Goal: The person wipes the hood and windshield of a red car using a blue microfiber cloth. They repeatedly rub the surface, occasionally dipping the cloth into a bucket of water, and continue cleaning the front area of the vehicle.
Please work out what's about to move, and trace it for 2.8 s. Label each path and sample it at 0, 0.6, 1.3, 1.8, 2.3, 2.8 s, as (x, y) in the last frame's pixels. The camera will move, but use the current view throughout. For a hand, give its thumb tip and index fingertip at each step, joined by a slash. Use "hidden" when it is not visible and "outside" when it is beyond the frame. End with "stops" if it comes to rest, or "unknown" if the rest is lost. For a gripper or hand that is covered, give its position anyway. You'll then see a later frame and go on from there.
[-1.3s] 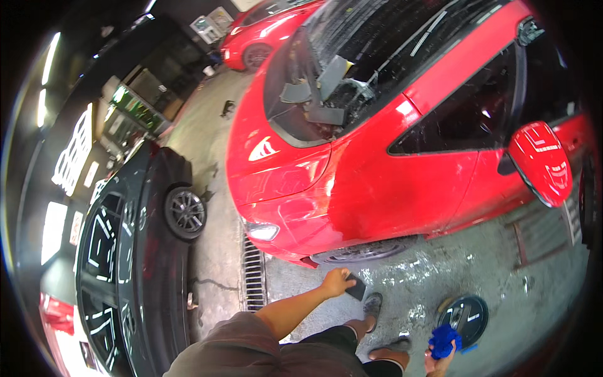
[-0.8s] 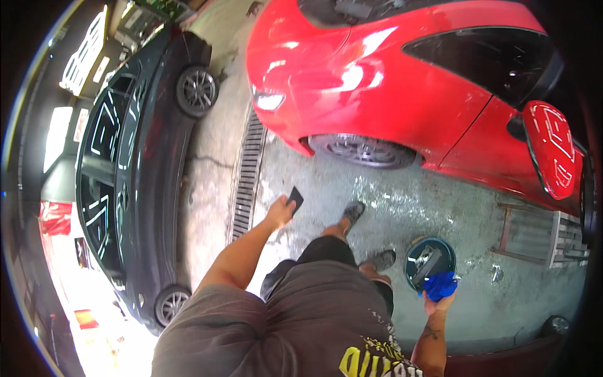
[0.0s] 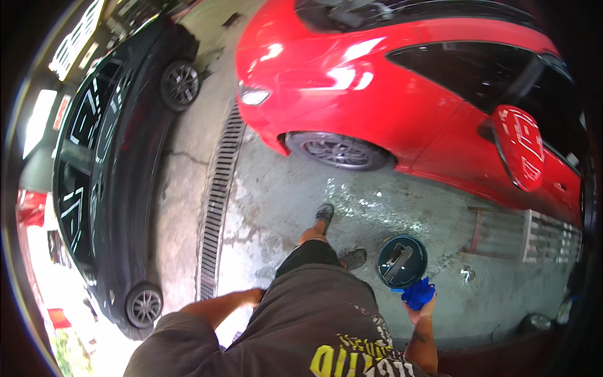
blue microfiber cloth: (418, 293) (407, 305) (420, 286) (406, 271) (412, 254) (412, 254)
flat black rectangular pad: (267, 237) (264, 267) (278, 241) (293, 214) (321, 237) (329, 223)
left hand: (268, 298)/(269, 298) (264, 281)/(266, 281) (249, 266)/(247, 271) (288, 224)/(277, 234) (315, 250)/(315, 246) (312, 224)/(313, 225)
right hand: (433, 286)/(418, 283) (424, 300)/(409, 296) (435, 284)/(422, 278) (411, 280)/(398, 278) (317, 350)/(322, 345) (318, 336)/(323, 339)

